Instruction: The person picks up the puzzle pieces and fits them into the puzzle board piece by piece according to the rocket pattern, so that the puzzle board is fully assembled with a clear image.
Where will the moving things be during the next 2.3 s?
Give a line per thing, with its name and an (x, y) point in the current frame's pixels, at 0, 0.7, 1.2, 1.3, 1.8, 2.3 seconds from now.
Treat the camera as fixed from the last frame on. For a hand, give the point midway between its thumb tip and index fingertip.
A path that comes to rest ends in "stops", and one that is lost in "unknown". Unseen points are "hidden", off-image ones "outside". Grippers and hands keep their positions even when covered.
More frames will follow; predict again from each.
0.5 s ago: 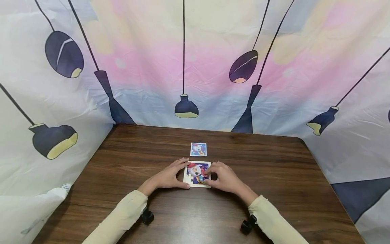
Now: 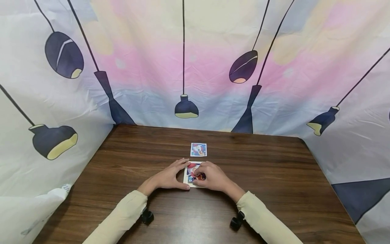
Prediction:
right hand: (188, 180) (186, 180) (186, 181) (186, 180) (196, 174) (213, 173)

